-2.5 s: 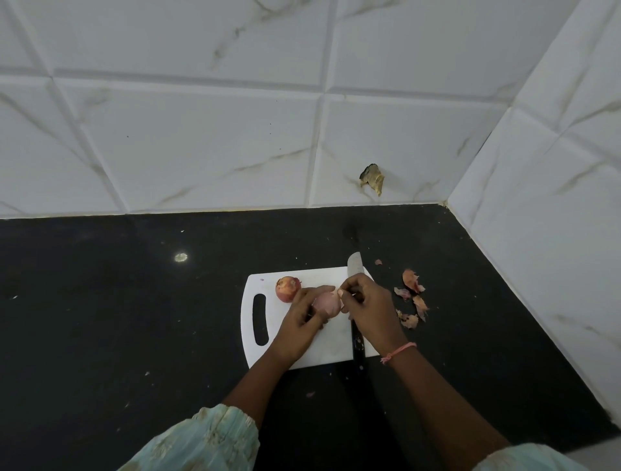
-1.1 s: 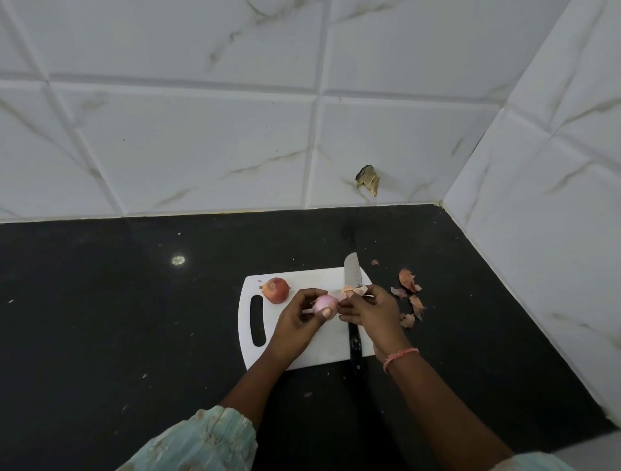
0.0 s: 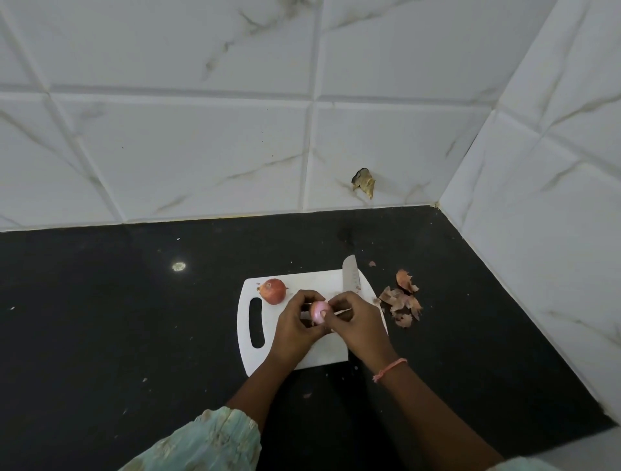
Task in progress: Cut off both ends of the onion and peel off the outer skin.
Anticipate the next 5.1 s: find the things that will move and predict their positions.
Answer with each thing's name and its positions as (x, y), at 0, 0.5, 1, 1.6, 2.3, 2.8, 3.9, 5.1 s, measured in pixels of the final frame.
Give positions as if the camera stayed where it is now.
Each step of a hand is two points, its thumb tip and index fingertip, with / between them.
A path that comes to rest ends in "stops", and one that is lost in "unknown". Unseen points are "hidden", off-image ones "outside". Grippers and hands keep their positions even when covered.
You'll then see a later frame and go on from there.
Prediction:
small pink-purple onion: (320, 312) (319, 313) (317, 314) (317, 314) (317, 314) (317, 314) (315, 313) (322, 298)
left hand: (335, 322)/(324, 300) (335, 323)/(322, 303) (334, 323)/(320, 307) (333, 322)/(319, 307) (333, 322)/(318, 310) (336, 324)/(313, 309) (331, 319)/(315, 308) (323, 304)/(318, 286)
right hand: (322, 310)/(329, 304) (326, 310)/(327, 308) (323, 310)/(324, 307) (322, 311)/(324, 307) (319, 309)/(327, 312) (338, 304)/(337, 304) (317, 307)/(325, 310) (337, 298)/(332, 298)

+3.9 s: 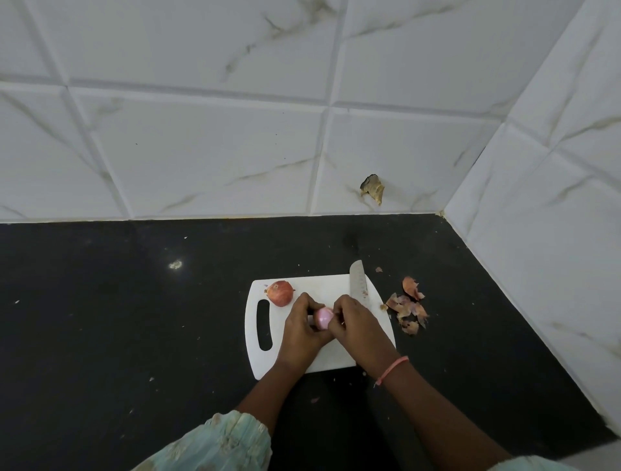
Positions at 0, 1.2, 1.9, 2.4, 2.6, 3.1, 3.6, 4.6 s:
small pink-purple onion: (324, 318) (332, 303) (329, 305) (325, 309) (325, 309) (324, 311) (327, 312) (329, 306)
left hand: (340, 324)/(324, 313) (334, 308)/(328, 290) (325, 303)/(323, 288) (323, 304)/(334, 306) (325, 305)/(335, 309) (332, 305)/(333, 304) (317, 297)/(328, 315) (316, 286)/(333, 319)
right hand: (327, 312)/(334, 314) (347, 303)/(343, 303) (344, 297)/(343, 296) (350, 292)/(348, 291) (331, 306)/(338, 299) (338, 303)/(337, 300) (375, 291)/(374, 289) (344, 307)/(340, 297)

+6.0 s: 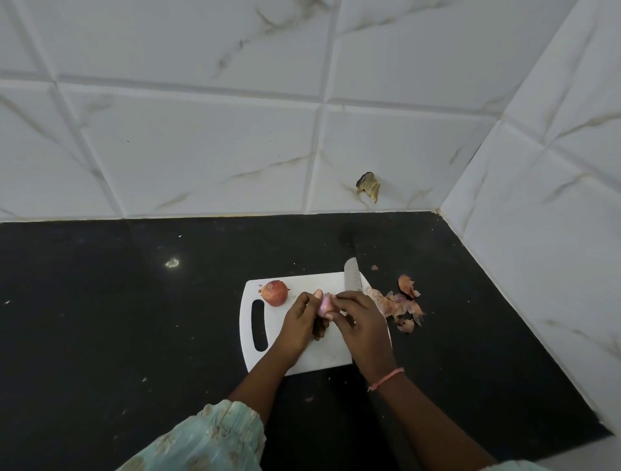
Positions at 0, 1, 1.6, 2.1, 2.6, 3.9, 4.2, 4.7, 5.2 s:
small pink-purple onion: (326, 305) (328, 302) (328, 304) (329, 306) (334, 308) hidden (341, 317) (332, 311) (328, 308)
left hand: (319, 292)/(323, 310) (319, 283)/(338, 320) (335, 305)/(336, 295) (332, 307)/(336, 296) (334, 308)/(340, 300) (338, 320)/(341, 321) (342, 312)/(344, 310) (326, 299)/(335, 314) (317, 297)/(332, 315)
right hand: (332, 311)/(330, 299) (349, 306)/(343, 304) (340, 305)/(335, 292) (340, 300)/(338, 297) (346, 300)/(339, 299) (325, 287)/(318, 288) (383, 280)/(384, 279) (334, 306)/(336, 296) (331, 313)/(332, 298)

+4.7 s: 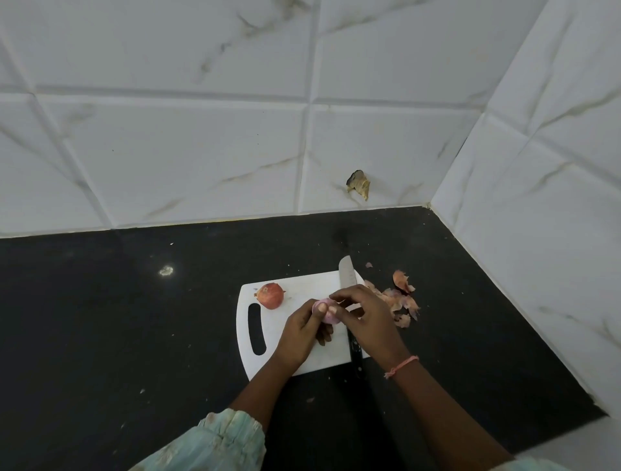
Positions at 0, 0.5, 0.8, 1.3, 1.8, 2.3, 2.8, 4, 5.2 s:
small pink-purple onion: (328, 311) (324, 308) (325, 309) (327, 311) (325, 308) (329, 312) (316, 302) (312, 308) (313, 308)
left hand: (321, 299)/(331, 313) (313, 297)/(328, 315) (314, 298)/(328, 316) (317, 300)/(329, 314) (313, 297)/(325, 310) (319, 300)/(327, 314) (302, 293)/(319, 305) (306, 298)/(320, 299) (305, 297)/(321, 305)
right hand: (330, 306)/(331, 296) (327, 312)/(327, 298) (329, 314)/(332, 307) (329, 309)/(329, 302) (336, 304)/(332, 304) (338, 300)/(332, 301) (337, 312)/(333, 311) (318, 312)/(314, 300) (325, 307)/(319, 303)

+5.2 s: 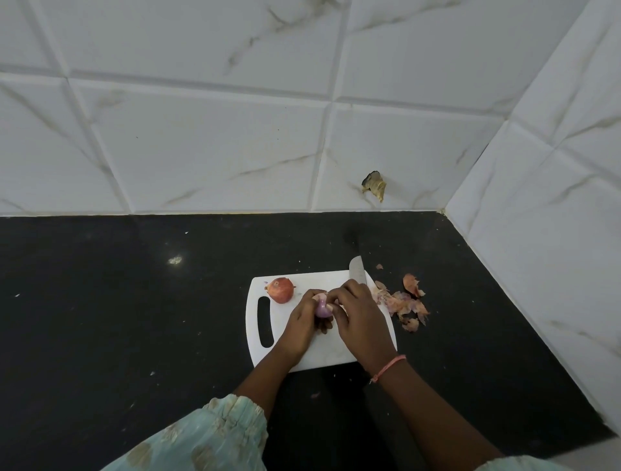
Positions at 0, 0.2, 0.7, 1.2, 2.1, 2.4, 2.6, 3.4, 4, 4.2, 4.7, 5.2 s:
small pink-purple onion: (323, 305) (323, 304) (325, 301) (329, 303) (343, 303) (340, 306) (341, 306) (334, 309) (330, 309) (321, 303) (328, 301) (327, 301)
left hand: (316, 293)/(330, 303) (311, 293)/(329, 300) (312, 288)/(330, 312) (323, 293)/(323, 308) (343, 307)/(341, 290) (343, 315)/(335, 299) (345, 315)/(336, 297) (341, 310)/(332, 307) (340, 311)/(329, 306) (329, 299)/(319, 303) (321, 293)/(333, 302) (322, 293)/(329, 307)
right hand: (335, 305)/(329, 300) (337, 310)/(330, 304) (388, 297)/(391, 298) (367, 304)/(368, 291) (346, 308)/(343, 290) (338, 304)/(340, 295) (339, 303)/(341, 297) (350, 300)/(352, 297) (341, 303)/(341, 291) (334, 310)/(332, 297) (345, 299)/(345, 280) (355, 307)/(353, 296)

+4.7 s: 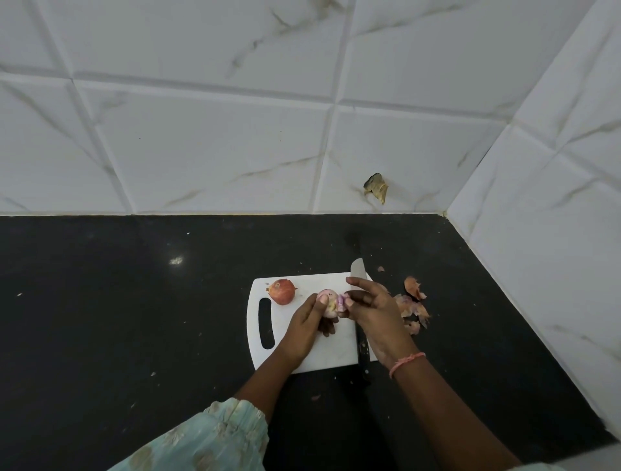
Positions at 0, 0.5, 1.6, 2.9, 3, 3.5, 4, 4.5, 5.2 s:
left hand: (323, 295)/(334, 305) (324, 295)/(330, 309) (310, 286)/(332, 307) (325, 295)/(336, 311) (322, 293)/(337, 313) (323, 294)/(333, 307) (327, 298)/(330, 307) (331, 300)/(331, 303) (311, 294)/(334, 303)
right hand: (346, 301)/(347, 282) (356, 309)/(355, 298) (330, 307)/(326, 294) (347, 300)/(346, 302) (352, 299)/(348, 298) (339, 299)/(338, 298) (340, 299)/(336, 293) (344, 297)/(342, 296) (395, 304)/(391, 293)

